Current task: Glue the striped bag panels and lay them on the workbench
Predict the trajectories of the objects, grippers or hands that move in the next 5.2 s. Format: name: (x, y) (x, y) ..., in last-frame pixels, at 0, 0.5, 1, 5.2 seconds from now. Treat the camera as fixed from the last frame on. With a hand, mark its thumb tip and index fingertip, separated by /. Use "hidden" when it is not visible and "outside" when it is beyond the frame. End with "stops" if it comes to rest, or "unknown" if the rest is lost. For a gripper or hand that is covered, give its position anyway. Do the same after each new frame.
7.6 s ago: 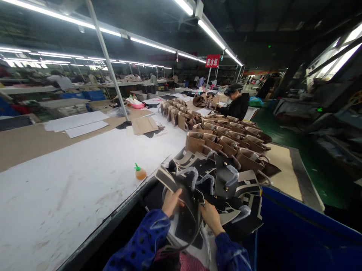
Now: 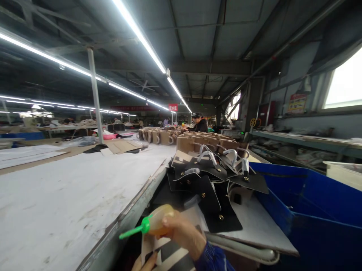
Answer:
glue bottle with green nozzle: (160, 221) (185, 215) (197, 204) (185, 217)
black and beige striped bag panel: hidden outside (165, 264) outside
right hand: (163, 223)/(152, 217) (192, 204)/(183, 209) (200, 208)/(195, 201) (172, 228)/(195, 210)

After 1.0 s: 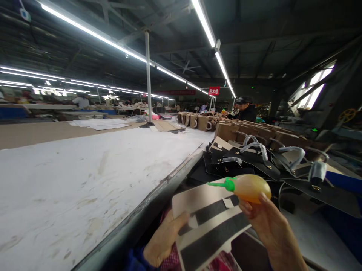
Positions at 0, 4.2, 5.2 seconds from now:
glue bottle with green nozzle: (250, 188) (235, 194) (245, 215)
black and beige striped bag panel: (209, 222) (190, 220) (197, 222)
left hand: (191, 210)/(193, 207) (175, 217)/(174, 209) (172, 222)/(171, 220)
right hand: (258, 192)/(246, 185) (222, 198)/(247, 193) (231, 215)/(265, 212)

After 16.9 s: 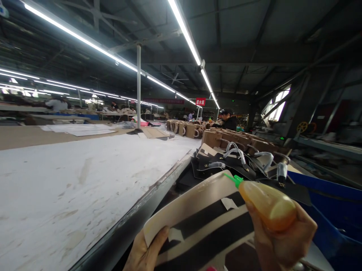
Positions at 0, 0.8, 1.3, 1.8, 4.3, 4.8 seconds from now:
glue bottle with green nozzle: (266, 204) (262, 209) (264, 208) (258, 205) hidden (277, 228)
black and beige striped bag panel: (201, 224) (197, 224) (195, 224) (190, 221) hidden hidden
right hand: (244, 201)/(278, 196) (244, 204)/(278, 197) (245, 201)/(278, 195) (238, 207)/(272, 199) unknown

